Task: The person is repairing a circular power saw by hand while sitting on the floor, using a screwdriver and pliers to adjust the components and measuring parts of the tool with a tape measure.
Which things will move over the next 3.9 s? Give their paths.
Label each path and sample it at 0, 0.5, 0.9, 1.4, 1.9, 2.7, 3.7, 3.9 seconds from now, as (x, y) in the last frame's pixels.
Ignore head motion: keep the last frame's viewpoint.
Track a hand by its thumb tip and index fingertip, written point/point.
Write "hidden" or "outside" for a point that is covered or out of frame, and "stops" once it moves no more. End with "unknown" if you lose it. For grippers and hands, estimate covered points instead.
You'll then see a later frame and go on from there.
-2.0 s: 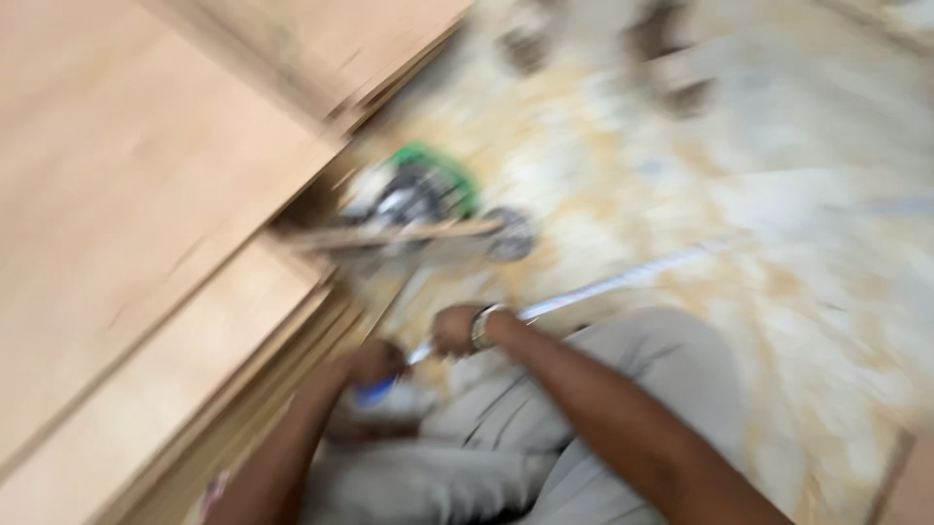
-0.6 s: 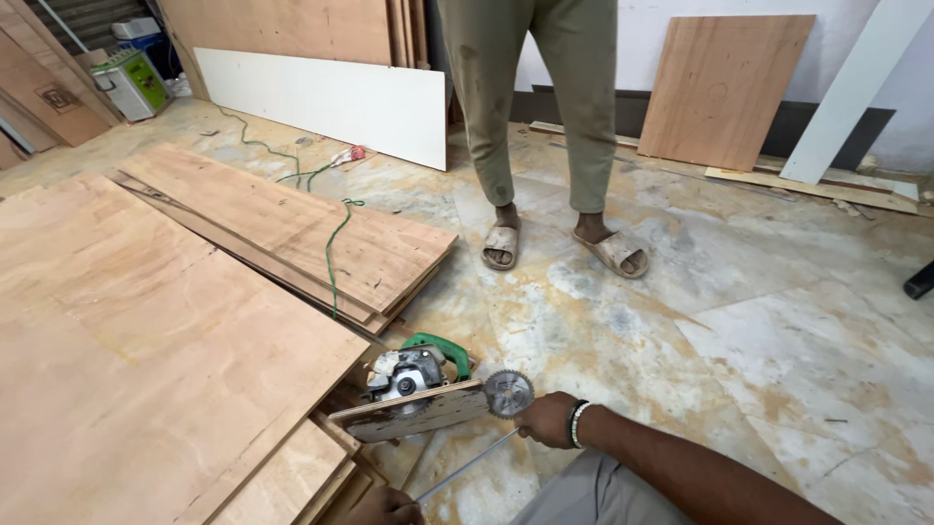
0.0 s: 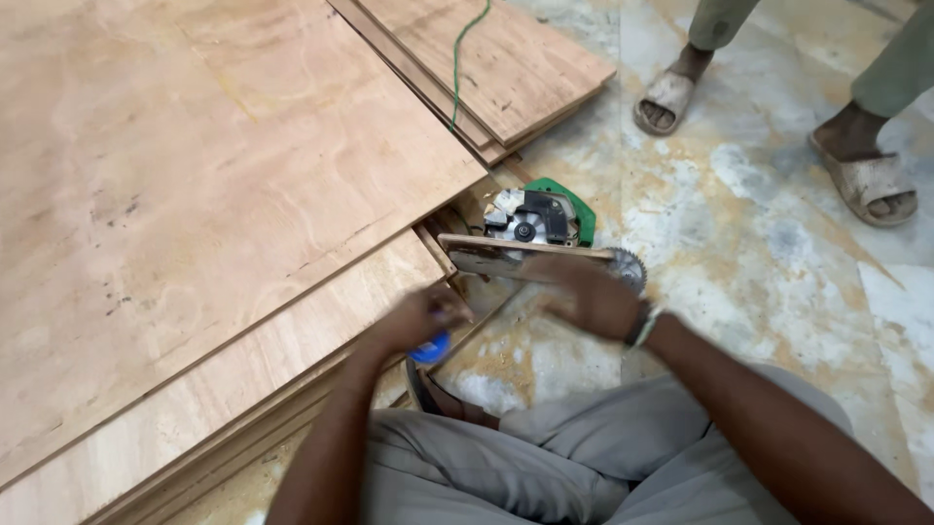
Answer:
blue tape measure: (428, 347) (389, 308) (355, 274) stops
green-handled screwdriver with yellow shaft: hidden hidden hidden (627, 199) (589, 272) (601, 198) (538, 232) (525, 242)
red-handled pincer pliers: hidden hidden hidden (644, 209) (550, 335) (547, 320) stops
left hand: (465, 314)/(451, 303) (370, 269)/(349, 247) (636, 283)/(628, 256) (681, 210)/(657, 164) (548, 314)/(558, 324) (363, 234)/(402, 227) (386, 239)/(416, 233) (377, 245)/(408, 235)
right hand: (550, 303)/(536, 269) outside unknown

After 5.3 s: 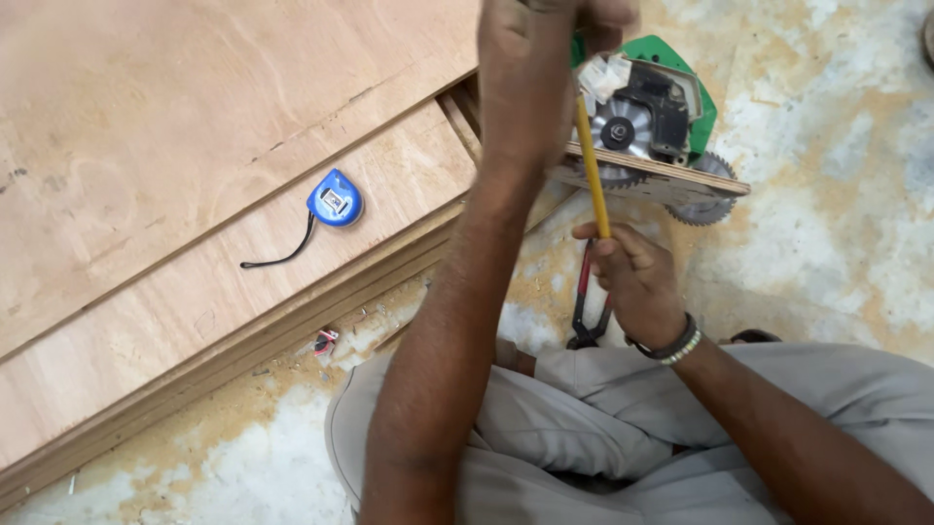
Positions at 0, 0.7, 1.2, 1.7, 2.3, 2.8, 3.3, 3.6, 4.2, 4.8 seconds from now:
green-handled screwdriver with yellow shaft: (587, 143) (587, 147) (502, 84) (482, 101) (508, 83) (506, 76) (517, 50) (519, 36) (516, 18) (495, 21)
red-handled pincer pliers: (588, 302) (588, 302) (588, 302) (576, 300) (653, 293) (692, 106) (713, 23) outside (684, 8) outside
left hand: outside/(569, 38) outside/(559, 19) (534, 62)/(542, 85) (521, 91)/(523, 96) (539, 74)/(539, 77) (552, 57)/(552, 66) (565, 29)/(563, 42) (577, 12)/(571, 38) outside/(559, 32) outside/(547, 27)
right hand: (595, 245)/(578, 237) (627, 220)/(597, 248) (598, 283)/(629, 289) (563, 284)/(604, 234) (655, 253)/(635, 232) (718, 90)/(712, 3) (695, 89)/outside (689, 83)/outside (685, 51)/outside (707, 45)/outside

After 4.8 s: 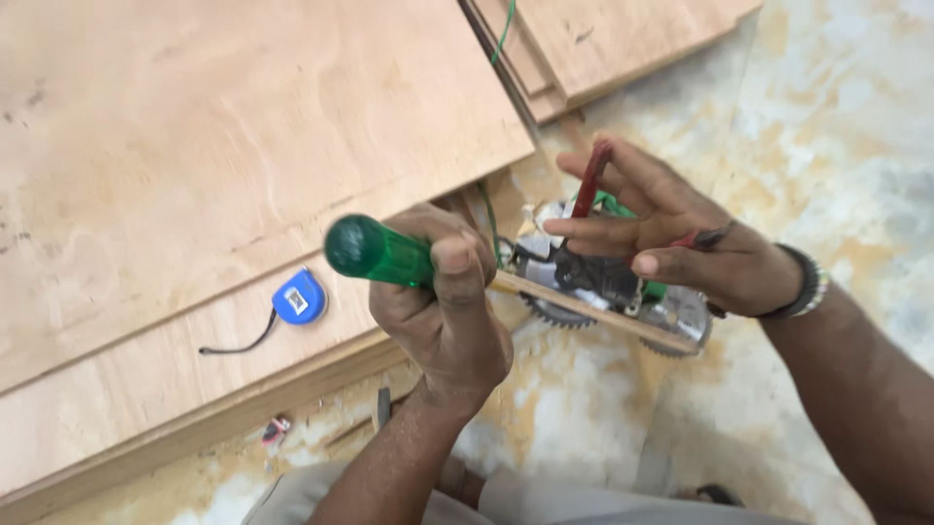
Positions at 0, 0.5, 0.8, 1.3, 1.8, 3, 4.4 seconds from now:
green-handled screwdriver with yellow shaft: (404, 262) (426, 273) (436, 273) (412, 272) (404, 279) (510, 230) (565, 229)
red-handled pincer pliers: (609, 233) (622, 260) (616, 256) (623, 246) (617, 263) (664, 302) (669, 306)
left hand: (454, 254)/(466, 256) (471, 262)/(481, 268) (481, 266)/(489, 268) (466, 261)/(480, 269) (466, 269)/(470, 266) (555, 244)/(577, 244) (599, 250)/(606, 258)
right hand: (639, 263)/(600, 145) (662, 258)/(620, 178) (658, 226)/(607, 178) (658, 258)/(633, 167) (659, 297)/(630, 268) (617, 286)/(595, 255) (685, 311)/(635, 306)

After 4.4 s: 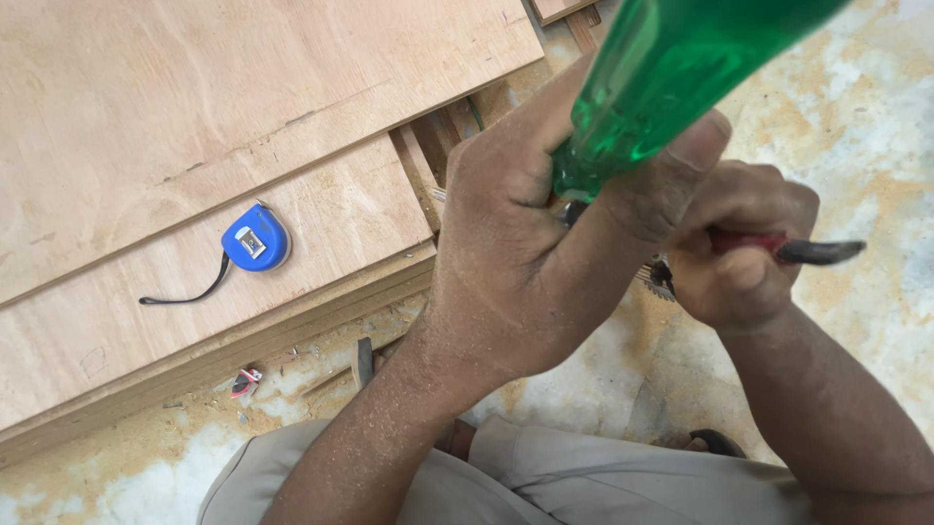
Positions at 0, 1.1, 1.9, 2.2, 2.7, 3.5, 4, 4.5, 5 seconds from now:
green-handled screwdriver with yellow shaft: (620, 124) (642, 125) (573, 121) (582, 125) (464, 111) (532, 109) (563, 125) (592, 143) (600, 160)
red-handled pincer pliers: (744, 244) (758, 232) (799, 190) (800, 183) (637, 162) (677, 210) (669, 220) (675, 239) (718, 251)
green circular saw with plywood base: (657, 274) (657, 274) (657, 274) (657, 274) (657, 274) (657, 274) (657, 274) (630, 262) (632, 279)
left hand: (679, 157)/(669, 172) (682, 170)/(692, 140) (642, 139)/(603, 209) (643, 126)/(592, 204) (540, 69)/(547, 104) (573, 117)/(637, 91) (603, 140)/(657, 114) (667, 168)/(688, 145) (666, 175)/(668, 170)
right hand: (750, 249)/(675, 238) (713, 204)/(682, 127) (756, 151)/(713, 160) (750, 141)/(715, 147) (854, 108)/(811, 132) (705, 177)/(685, 73) (681, 229)/(675, 59) (667, 276)/(631, 83) (616, 233)/(632, 90)

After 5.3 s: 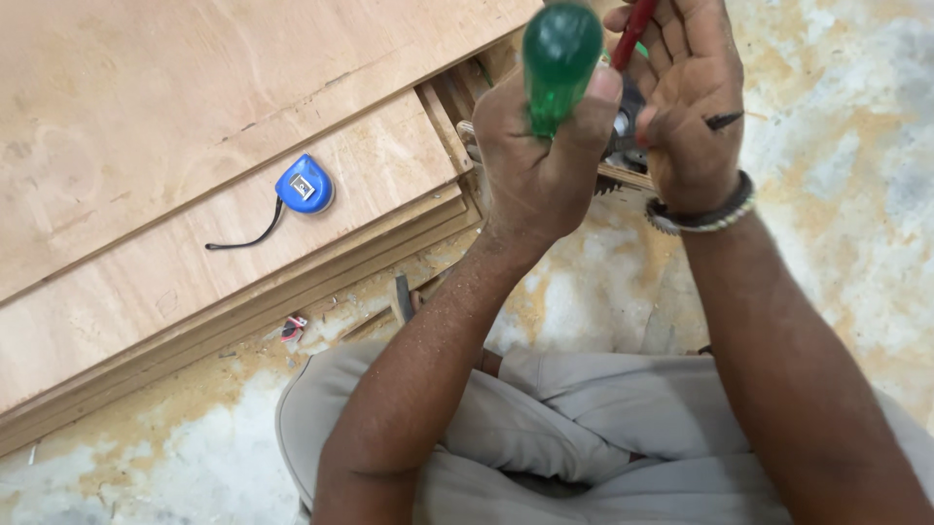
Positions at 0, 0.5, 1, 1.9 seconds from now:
green-handled screwdriver with yellow shaft: (553, 88) (534, 143) (508, 140) (544, 135)
left hand: (606, 77)/(596, 116) (589, 123)/(570, 169) (576, 122)/(553, 166) (604, 133)/(582, 165)
right hand: (638, 115)/outside (646, 127)/outside (650, 134)/(665, 11) (644, 124)/(657, 22)

